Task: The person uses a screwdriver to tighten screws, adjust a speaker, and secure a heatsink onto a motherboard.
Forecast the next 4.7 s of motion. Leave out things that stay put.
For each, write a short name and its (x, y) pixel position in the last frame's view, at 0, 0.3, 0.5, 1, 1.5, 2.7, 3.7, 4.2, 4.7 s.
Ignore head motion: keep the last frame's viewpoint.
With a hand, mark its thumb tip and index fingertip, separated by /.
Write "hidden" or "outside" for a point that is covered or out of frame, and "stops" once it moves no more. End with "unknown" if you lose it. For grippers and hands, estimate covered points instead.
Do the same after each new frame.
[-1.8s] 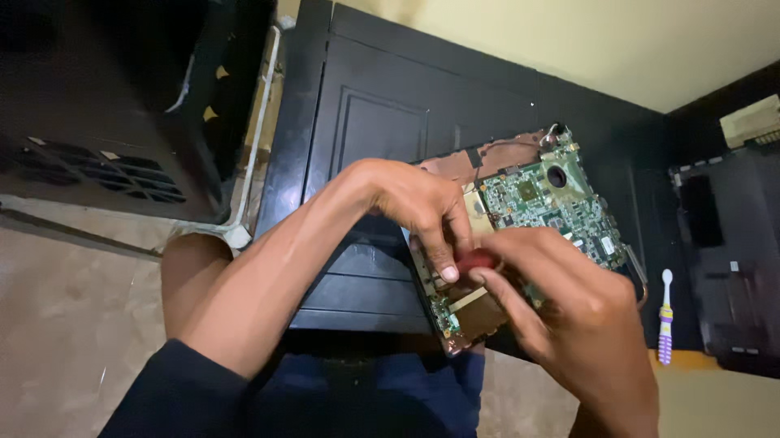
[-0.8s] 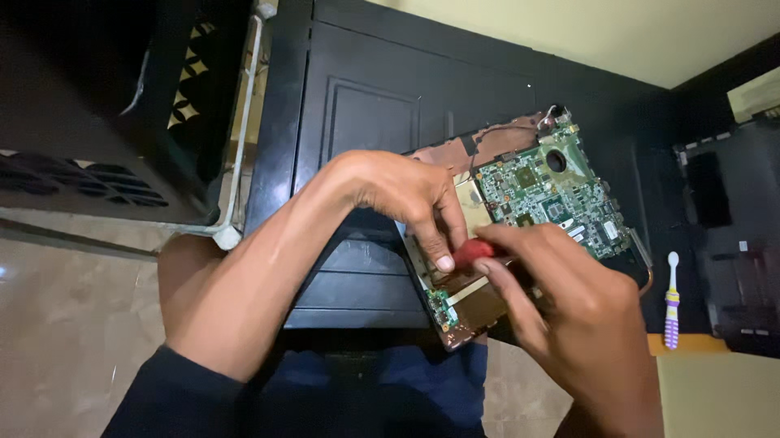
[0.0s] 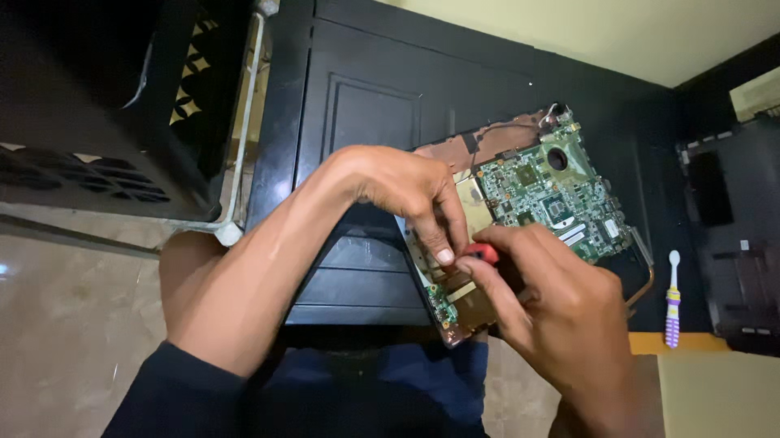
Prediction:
red-handled screwdriver: (478, 254) (477, 248) (473, 260) (469, 248) (472, 273) (560, 322) (553, 332) stops
left hand: (446, 264)/(462, 263) (478, 168)/(489, 152) (448, 121)/(451, 110) (448, 137)/(447, 130) (443, 141)/(443, 139) (437, 144)/(438, 135) (438, 133)/(433, 132) stops
right hand: (465, 262)/(477, 248) (470, 251)/(485, 243) (459, 266)/(479, 253) (434, 247)/(420, 248) (432, 258)/(419, 289) (554, 295)/(556, 288) (548, 295)/(556, 292) (542, 301)/(555, 294) (547, 295)/(557, 293)

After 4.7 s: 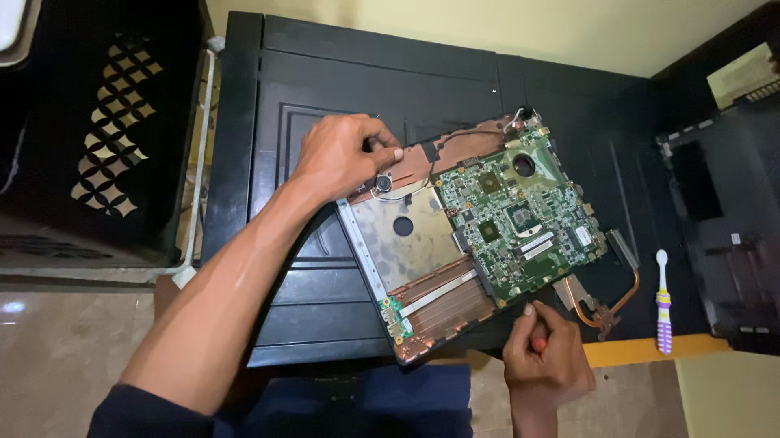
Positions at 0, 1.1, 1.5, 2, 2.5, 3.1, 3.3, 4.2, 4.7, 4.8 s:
red-handled screwdriver: (539, 344) (538, 342) (537, 342) (537, 342) (537, 341) (538, 340) (539, 340) (534, 319) (487, 267) (479, 258)
left hand: (398, 151)/(396, 153) (398, 151)/(394, 149) (397, 150)/(394, 149) (380, 167)/(399, 143) (378, 174)/(402, 141) (372, 186)/(387, 168) (376, 182)/(387, 168) (366, 177)/(377, 171) (364, 177)/(370, 162) (363, 177)/(370, 163)
right hand: (527, 307)/(538, 304) (530, 304)/(538, 302) (526, 307)/(537, 301) (528, 306)/(538, 302) (527, 305)/(538, 302) (526, 307)/(537, 303) (526, 305)/(537, 302) (513, 278)/(513, 267) (398, 189)/(382, 182) (398, 187)/(383, 178)

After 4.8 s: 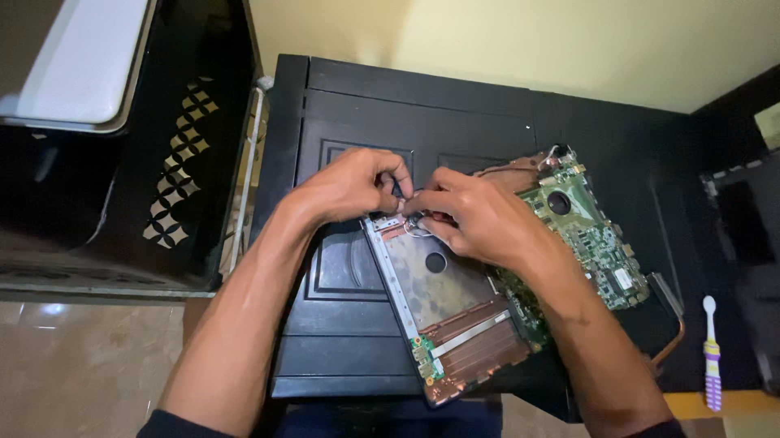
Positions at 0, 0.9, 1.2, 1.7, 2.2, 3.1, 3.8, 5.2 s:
red-handled screwdriver: (513, 298) (442, 216) (443, 215) (442, 216) (445, 216) (443, 216) (442, 217) (513, 196)
small round speaker: (414, 218) (415, 217) (414, 218) (414, 217) (416, 219) (414, 217) (413, 217) (366, 219)
left hand: (397, 211)/(404, 197) (402, 219)/(409, 197) (402, 219)/(407, 199) (402, 220)/(407, 200) (408, 218)/(410, 200) (402, 211)/(408, 199) (407, 209)/(409, 199) (363, 227)/(360, 217)
right hand: (431, 223)/(417, 213) (429, 223)/(416, 208) (425, 223)/(414, 209) (423, 219)/(416, 206) (424, 224)/(417, 210) (421, 222)/(420, 210) (420, 217)/(421, 208) (446, 187)/(444, 181)

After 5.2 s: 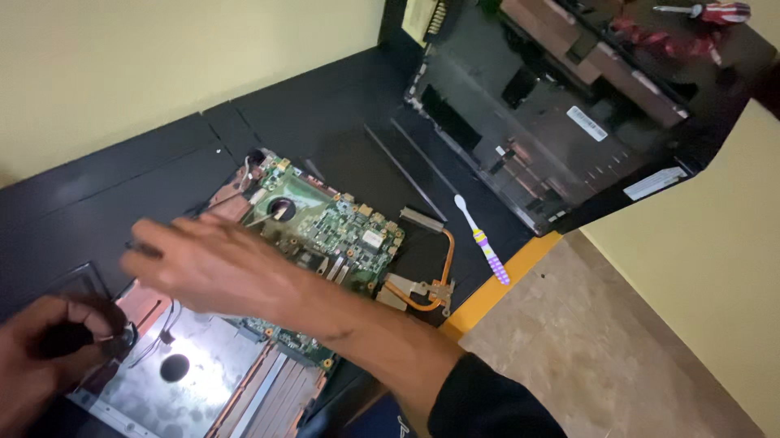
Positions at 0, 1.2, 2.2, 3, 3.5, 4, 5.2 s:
red-handled screwdriver: (244, 226) hidden (369, 136) (357, 145) hidden hidden (416, 88)
small round speaker: (128, 333) (154, 321) (132, 334) stops
left hand: (123, 349)/(108, 342) (145, 329)/(144, 292) (106, 350)/(111, 279) (120, 346)/(122, 288) (114, 349)/(125, 289) (123, 345)/(125, 292) (123, 346)/(126, 292)
right hand: (154, 267)/(147, 262) (324, 157)/(349, 168) (353, 146)/(354, 136) (341, 152)/(352, 137) (343, 150)/(350, 135) (341, 148)/(352, 136) (394, 84)/(387, 78)

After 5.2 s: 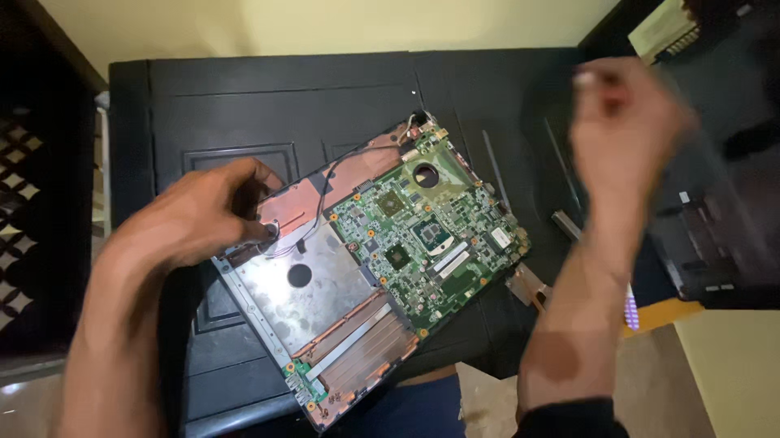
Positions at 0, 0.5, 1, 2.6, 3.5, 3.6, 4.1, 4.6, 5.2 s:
red-handled screwdriver: (613, 95) hidden hidden outside (581, 306) (594, 304) (555, 328) hidden hidden
copper-pipe heatsink: (548, 280) (548, 280) (548, 280) (548, 280) (588, 298) (599, 297) (565, 298) (482, 286) (452, 253)
left hand: (265, 236)/(277, 194) (267, 235)/(275, 189) (264, 233)/(275, 189) (262, 240)/(274, 189) (256, 239)/(273, 192) (253, 238)/(272, 191) (253, 238)/(272, 192) (271, 188)/(276, 158) (375, 233)/(379, 206)

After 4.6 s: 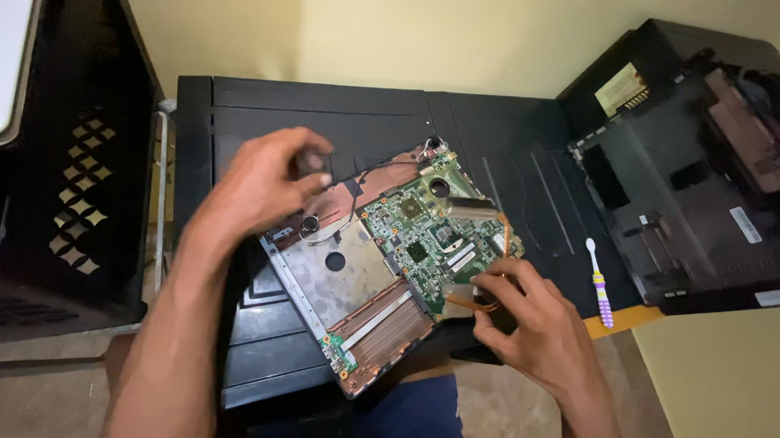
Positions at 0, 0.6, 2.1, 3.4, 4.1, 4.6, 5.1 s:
red-handled screwdriver: hidden hidden (519, 167) (530, 170) (527, 176) (497, 192) (521, 171)
copper-pipe heatsink: (500, 265) (482, 234) (472, 160) (476, 158) (499, 159) (480, 176) (474, 187)
left hand: (327, 185)/(332, 162) (416, 222)/(417, 203) (408, 224)/(409, 218) (403, 206)/(402, 180) (410, 194)/(410, 176) (411, 212)/(409, 201) (405, 199)/(403, 177)
right hand: (481, 313)/(477, 283) (480, 296)/(468, 270) (486, 165)/(478, 157) (497, 172)/(480, 160) (502, 183)/(490, 173) (484, 200)/(467, 195) (490, 174)/(492, 170)

